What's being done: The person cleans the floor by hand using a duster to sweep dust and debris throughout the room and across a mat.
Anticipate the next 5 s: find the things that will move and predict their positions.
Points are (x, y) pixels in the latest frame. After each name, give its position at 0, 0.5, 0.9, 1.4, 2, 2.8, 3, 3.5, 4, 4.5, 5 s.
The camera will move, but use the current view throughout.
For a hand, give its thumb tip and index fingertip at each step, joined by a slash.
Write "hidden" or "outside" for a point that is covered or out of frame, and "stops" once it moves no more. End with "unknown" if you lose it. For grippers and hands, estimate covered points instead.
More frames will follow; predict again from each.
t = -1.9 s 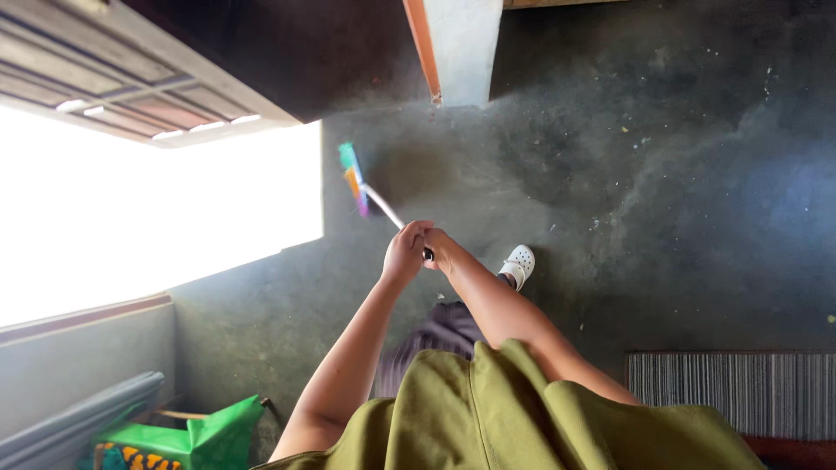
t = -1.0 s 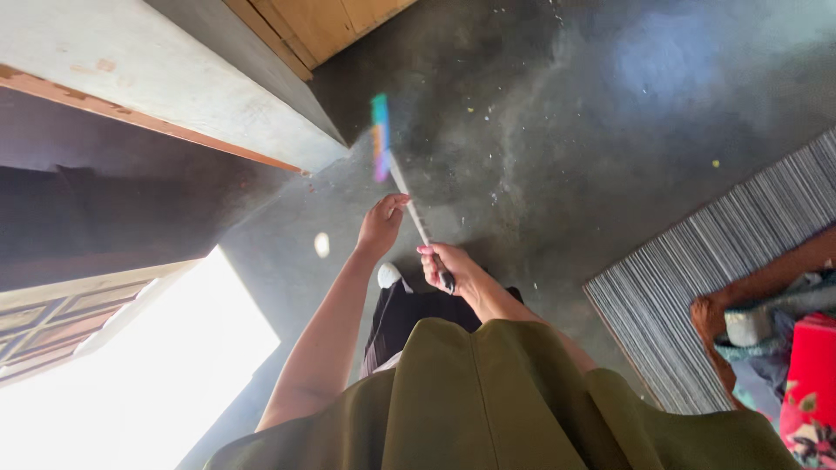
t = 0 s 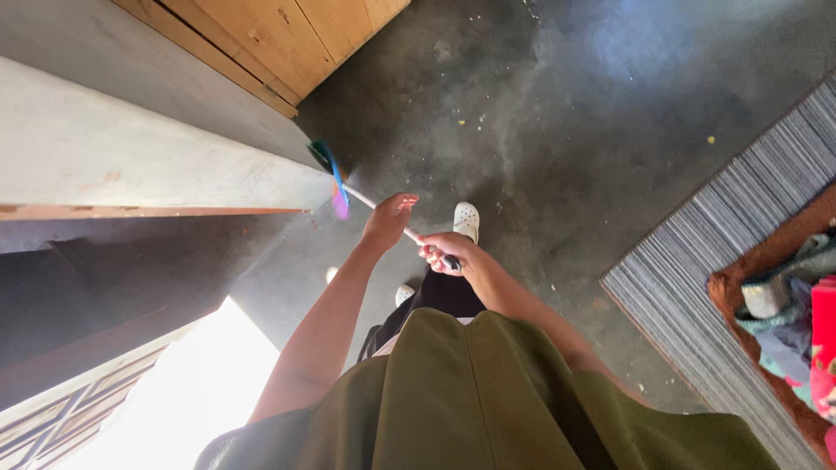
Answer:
broom with multicolored bristles: (345, 187) (537, 47) (329, 111) outside (352, 7) outside (542, 28) outside (604, 75) (539, 139) (695, 19)
left hand: (407, 206)/(414, 197) (419, 137)/(427, 131) (404, 85)/(412, 80) (363, 38)/(374, 37) outside outside outside outside outside/(645, 6) outside/(625, 6) outside
right hand: (424, 238)/(431, 244) (516, 147)/(518, 149) (408, 153)/(414, 155) (475, 5)/(475, 5) (407, 72)/(402, 77) (568, 63)/(560, 66) (576, 87)/(571, 89) (618, 72)/(619, 81) (600, 170)/(591, 192) (517, 154)/(512, 166) (597, 92)/(573, 123)

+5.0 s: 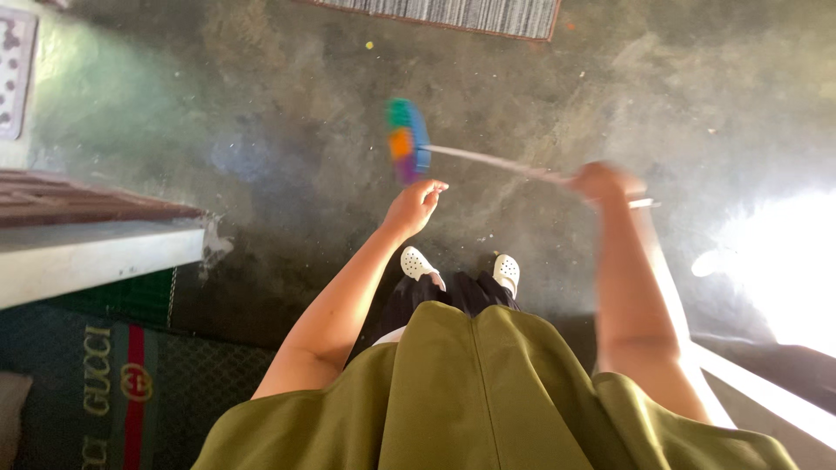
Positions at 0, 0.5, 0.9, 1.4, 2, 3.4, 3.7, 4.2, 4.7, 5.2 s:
broom with multicolored bristles: (427, 148) (550, 150) (376, 116) (664, 86) (418, 16) (506, 134) (324, 115) (473, 23) (362, 15) outside
left hand: (436, 193)/(442, 186) (421, 188)/(429, 181) (425, 166)/(433, 160) (489, 100)/(495, 96) (491, 61)/(495, 58) (383, 110)/(389, 104) (385, 112)/(391, 107) (397, 52)/(403, 45) outside outside
right hand: (562, 183)/(586, 181) (555, 190)/(563, 193) (489, 179)/(496, 180) (714, 90)/(715, 96) (540, 66)/(540, 71) (559, 133)/(568, 134) (425, 154)/(428, 150) outside (463, 23)/(464, 27) outside

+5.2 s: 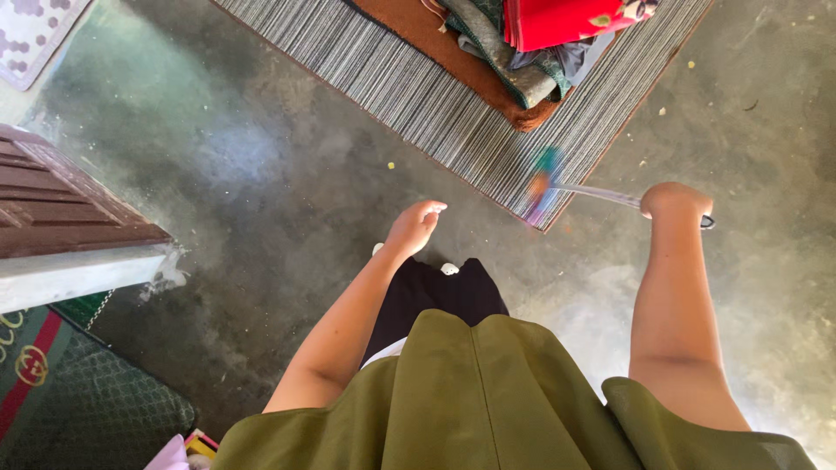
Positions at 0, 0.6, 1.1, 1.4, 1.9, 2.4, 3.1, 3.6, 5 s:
broom with multicolored bristles: (555, 187) (354, 143) (460, 80) (340, 95) (351, 13) (256, 38) outside (46, 9) (226, 170)
left hand: (434, 215)/(442, 207) (372, 180)/(379, 171) (344, 149)/(351, 141) (333, 127)/(337, 120) (325, 39)/(328, 32) (258, 49)/(261, 41) (183, 21)/(187, 16) (155, 16)/(157, 13) (304, 181)/(290, 178)
right hand: (646, 205)/(652, 202) (413, 190)/(419, 187) (499, 83)/(509, 77) (390, 102)/(396, 98) outside (325, 36)/(327, 36) outside (194, 2)/(198, 1) (253, 137)/(256, 132)

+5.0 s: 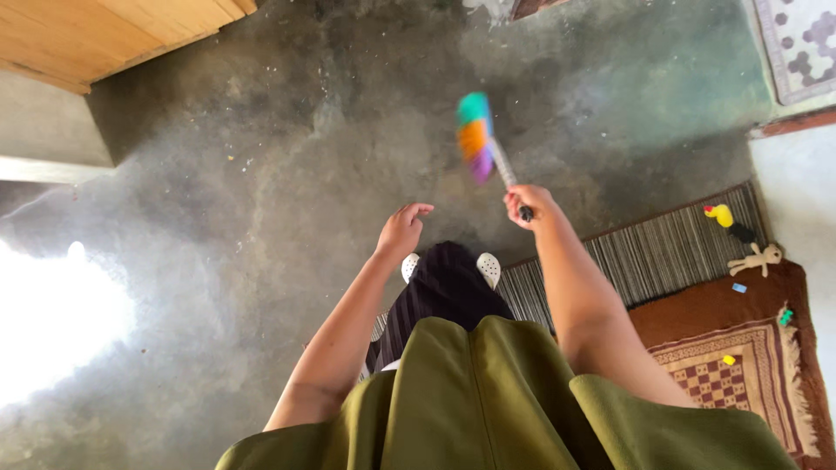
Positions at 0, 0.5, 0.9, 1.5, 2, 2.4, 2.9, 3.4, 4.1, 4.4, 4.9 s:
broom with multicolored bristles: (489, 144) (381, 202) (507, 163) (500, 240) (550, 145) (312, 228) (436, 109) (201, 132) outside outside (304, 92)
left hand: (415, 220)/(429, 208) (461, 209)/(471, 200) (477, 217)/(486, 210) (522, 215)/(531, 205) (493, 208)/(501, 197) (396, 183)/(403, 173) (331, 148)/(342, 142) (296, 135)/(303, 124) (298, 10)/(313, 7) (300, 18)/(316, 18) (253, 47)/(270, 48)
right hand: (501, 187)/(502, 193) (445, 254)/(450, 260) (520, 217)/(521, 224) (555, 256)/(559, 266) (500, 236)/(502, 236) (386, 225)/(390, 228) (421, 156)/(428, 159) (310, 152)/(317, 157) (444, 38)/(447, 38) (342, 75)/(346, 77) (343, 148)/(349, 156)

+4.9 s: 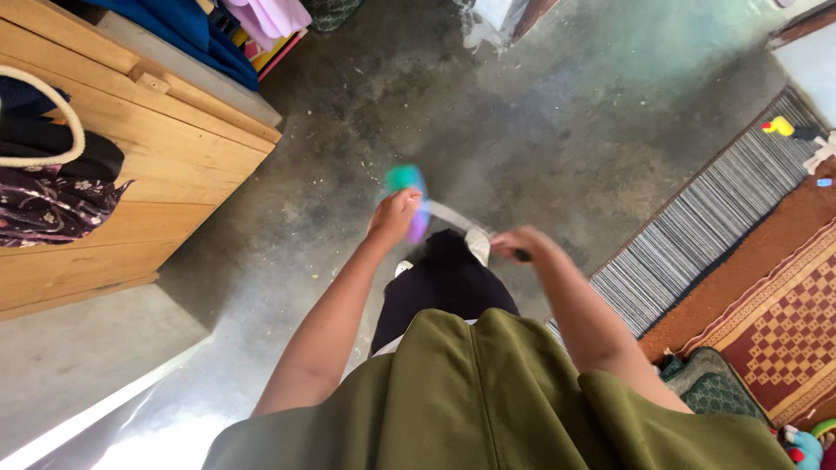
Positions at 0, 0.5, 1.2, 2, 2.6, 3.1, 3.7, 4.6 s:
broom with multicolored bristles: (426, 208) (475, 102) (252, 87) outside (401, 16) (478, 65) outside outside
left hand: (411, 201)/(419, 194) (422, 171)/(430, 165) (310, 89)/(320, 84) (340, 50)/(350, 47) (392, 46)/(403, 45) (409, 34)/(420, 36) outside outside
right hand: (488, 242)/(491, 245) (458, 184)/(467, 186) (298, 113)/(300, 120) (384, 55)/(385, 57) (402, 109)/(400, 111) (477, 133)/(479, 144) (402, 51)/(403, 56) outside

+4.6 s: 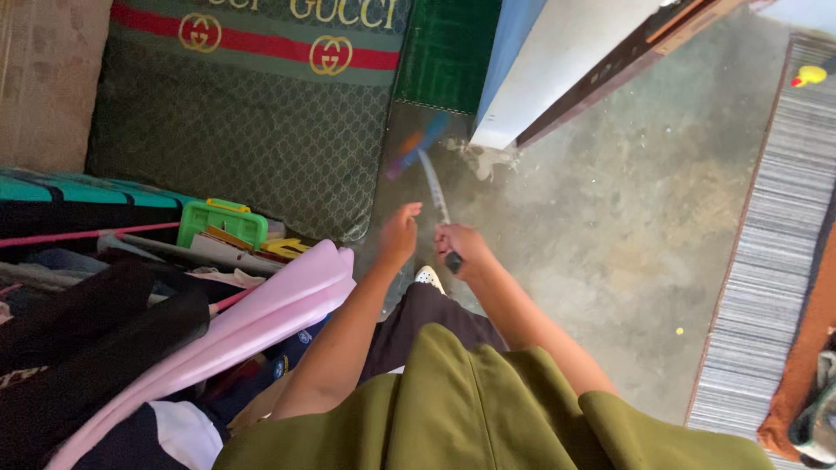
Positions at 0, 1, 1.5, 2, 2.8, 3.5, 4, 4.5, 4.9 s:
broom with multicolored bristles: (422, 153) (440, 207) (546, 225) (506, 295) (642, 334) (729, 145) (751, 298) (781, 113) outside
left hand: (411, 218)/(419, 204) (481, 244)/(487, 239) (528, 275)/(536, 269) (567, 317)/(573, 310) (686, 294)/(694, 291) (733, 175)/(744, 178) (739, 177)/(743, 181) (763, 160)/(768, 164) (818, 155)/(821, 158)
right hand: (441, 226)/(442, 233) (475, 259)/(481, 265) (529, 318)/(537, 328) (570, 338)/(567, 340) (756, 381)/(755, 384) (801, 331)/(805, 333) (784, 311)/(781, 316) (778, 250)/(772, 253) outside

